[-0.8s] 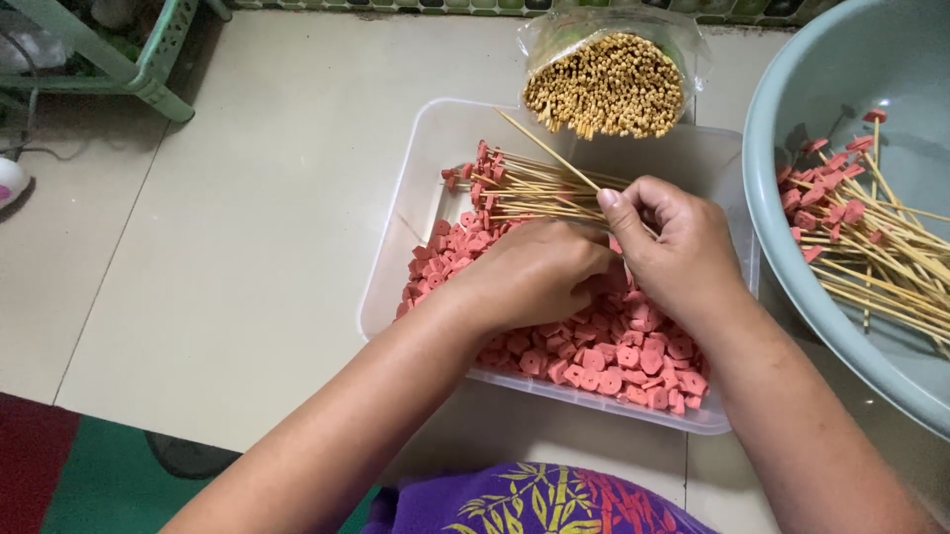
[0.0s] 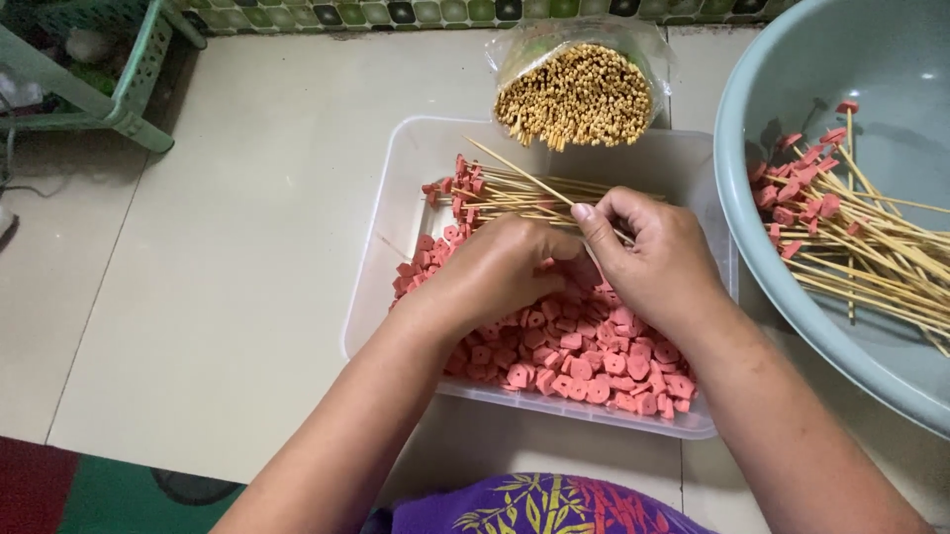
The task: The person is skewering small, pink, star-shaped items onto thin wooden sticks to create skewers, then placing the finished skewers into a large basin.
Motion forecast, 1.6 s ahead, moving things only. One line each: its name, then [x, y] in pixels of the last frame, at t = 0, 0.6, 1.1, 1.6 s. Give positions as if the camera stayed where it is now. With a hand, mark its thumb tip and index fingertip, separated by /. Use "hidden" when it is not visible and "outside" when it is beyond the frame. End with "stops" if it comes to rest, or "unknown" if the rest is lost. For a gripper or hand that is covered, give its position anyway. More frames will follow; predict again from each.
left hand: [555, 291]/[581, 282] [510, 202]/[527, 182] [471, 167]/[471, 152] [463, 170]/[471, 147]
right hand: [585, 213]/[594, 243] [600, 217]/[573, 211] [597, 233]/[567, 208] [602, 238]/[573, 210]

